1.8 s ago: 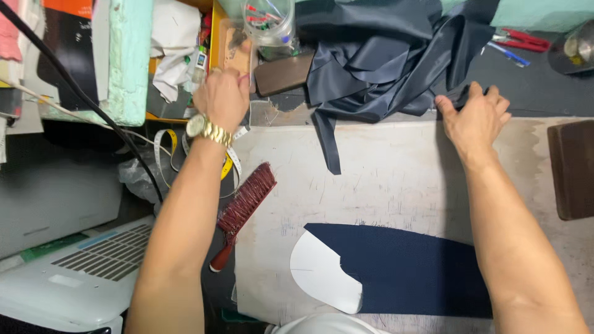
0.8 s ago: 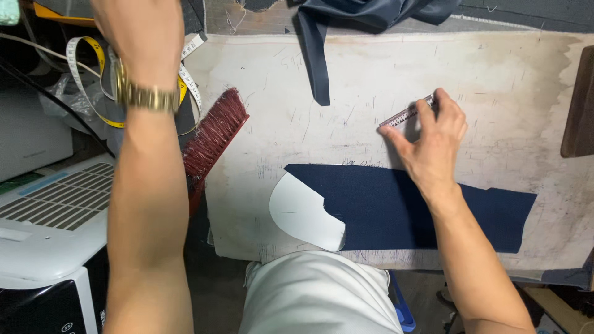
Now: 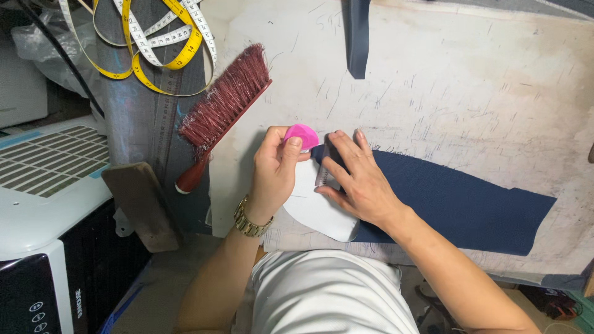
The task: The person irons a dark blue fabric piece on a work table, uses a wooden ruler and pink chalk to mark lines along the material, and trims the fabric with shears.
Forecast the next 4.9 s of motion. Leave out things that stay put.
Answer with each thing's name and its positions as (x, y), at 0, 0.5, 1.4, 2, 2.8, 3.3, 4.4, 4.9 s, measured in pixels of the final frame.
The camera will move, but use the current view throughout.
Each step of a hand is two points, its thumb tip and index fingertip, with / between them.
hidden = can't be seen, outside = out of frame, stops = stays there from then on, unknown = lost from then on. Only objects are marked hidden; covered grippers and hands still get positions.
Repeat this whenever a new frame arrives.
pink tailor's chalk: (302, 136) (294, 141) (297, 151) (297, 150) (291, 151) (302, 148) (302, 144) (284, 164)
left hand: (295, 136)/(299, 140) (291, 139)/(294, 141) (291, 152)/(297, 151) (289, 152)/(296, 149) (283, 153)/(288, 150) (301, 155)/(292, 135) (294, 152)/(289, 134) (280, 170)/(271, 148)

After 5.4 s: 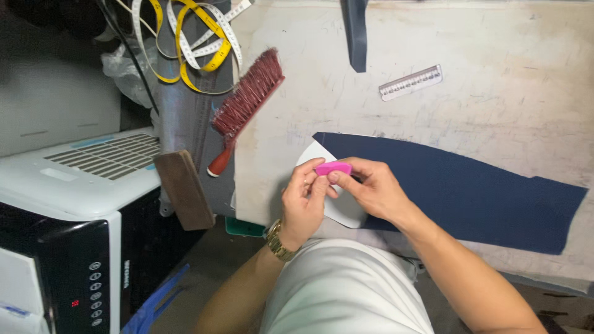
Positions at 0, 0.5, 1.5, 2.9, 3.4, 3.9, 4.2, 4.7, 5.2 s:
pink tailor's chalk: (333, 169) outside outside outside outside outside outside outside outside
long wooden ruler: hidden outside (465, 267) (508, 269) (502, 270) (501, 270) (502, 271) (504, 272) (565, 257)
left hand: (320, 178)/(318, 159) (348, 247)/(344, 232) (542, 328)/(533, 304) (539, 288)/(529, 272) (531, 285)/(517, 270) (531, 285)/(518, 271) (533, 286)/(520, 271) (534, 288)/(525, 271) outside
right hand: (327, 178)/(323, 169) outside outside outside outside outside outside outside outside

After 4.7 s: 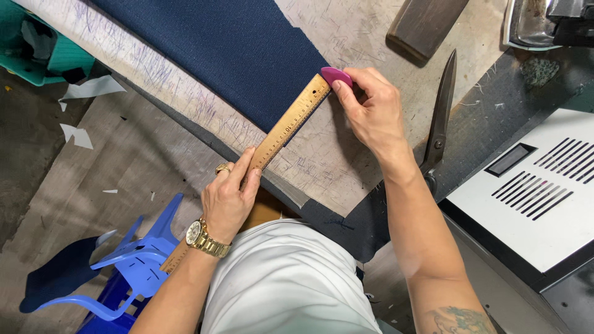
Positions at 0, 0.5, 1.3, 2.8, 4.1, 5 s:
pink tailor's chalk: (336, 77) (419, 96) (348, 92) (361, 109) (365, 94) (365, 94)
long wooden ruler: (251, 169) (308, 169) (328, 163) stops
dark blue fabric piece with white patches: (223, 45) (223, 45) (223, 45) (223, 45) outside outside
left hand: (254, 173)/(253, 148) (312, 175)/(320, 153) (298, 93)/(316, 73) (316, 110)/(308, 88) outside outside
right hand: (336, 82)/(336, 72) (413, 97)/(414, 95) (349, 95)/(350, 86) (365, 111)/(364, 99) (152, 157)/(144, 113) (208, 61)/(213, 65)

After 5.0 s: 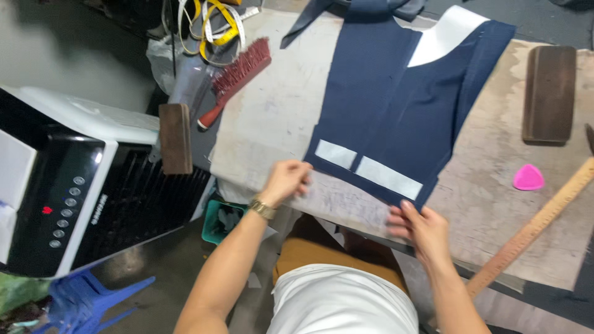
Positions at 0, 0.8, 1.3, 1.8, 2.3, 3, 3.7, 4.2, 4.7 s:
pink tailor's chalk: (528, 178) (528, 178) (528, 178) (530, 182) (519, 182) (458, 171) (455, 167) (436, 169) (480, 178)
dark blue fabric piece with white patches: (399, 107) (396, 145) stops
long clear ruler: hidden hidden (194, 120) (274, 194) (394, 224) (399, 215) (399, 214) (402, 211) (424, 175)
left hand: (301, 165)/(302, 168) (198, 116)/(192, 118) (186, 158)/(185, 151) (282, 211)/(280, 205) (390, 234)/(390, 218) (395, 224)/(392, 209) (395, 223)/(391, 208) (396, 223)/(393, 208) (431, 185)/(406, 160)
right hand: (406, 203)/(404, 204) (436, 242)/(445, 237) (479, 264)/(492, 261) (526, 195)/(546, 185) (504, 189)/(525, 187) (456, 173)/(457, 176) (454, 169)/(452, 165) (438, 172)/(437, 169) (479, 179)/(480, 184)

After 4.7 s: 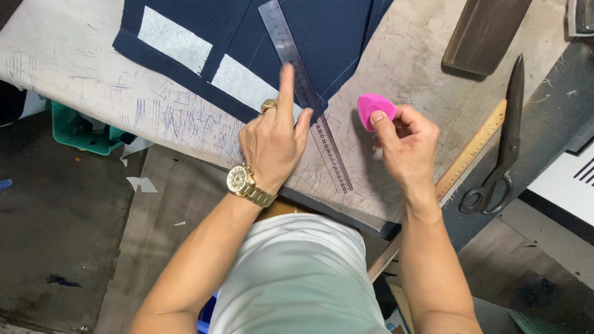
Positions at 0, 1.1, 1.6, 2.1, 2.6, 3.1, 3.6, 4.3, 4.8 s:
pink tailor's chalk: (376, 111) (330, 85) (406, 157) (383, 185) (316, 193) (324, 185) (328, 182) (331, 128) (332, 109)
long clear ruler: (306, 97) (307, 96) (326, 143) (294, 108) (296, 118) stops
left hand: (312, 114)/(280, 69) (324, 125)/(314, 86) (308, 198)/(298, 197) (255, 191)/(241, 191) (275, 154)/(307, 109) stops
right hand: (374, 112)/(374, 120) (330, 95)/(330, 91) (398, 163)/(399, 165) (373, 188)/(372, 190) (307, 192)/(307, 187) (320, 185)/(314, 185) (323, 181)/(325, 177) (323, 131)/(335, 121) (326, 112)/(328, 100)

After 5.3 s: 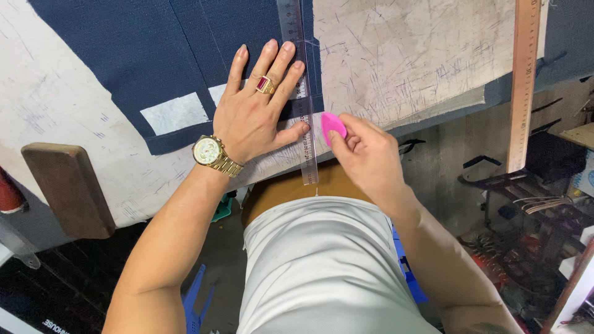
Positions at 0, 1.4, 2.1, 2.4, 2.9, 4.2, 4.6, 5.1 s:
pink tailor's chalk: (333, 128) (350, 96) (351, 92) (345, 77) (333, 49) (367, 138) (397, 113) (374, 63)
long clear ruler: (300, 83) (307, 89) (307, 89) (307, 85) (306, 83) (297, 87) (245, 110) (292, 32)
left hand: (311, 125)/(302, 64) (316, 130)/(301, 73) (318, 129)/(301, 72) (317, 128)/(302, 71) (315, 129)/(302, 71) (307, 130)/(299, 73) (256, 144)/(249, 113) (299, 66)/(294, 15)
right hand: (334, 134)/(333, 122) (349, 101)/(351, 85) (350, 97)/(356, 78) (343, 82)/(345, 66) (332, 55)/(333, 37) (366, 144)/(372, 122) (399, 119)/(409, 99) (378, 66)/(388, 39)

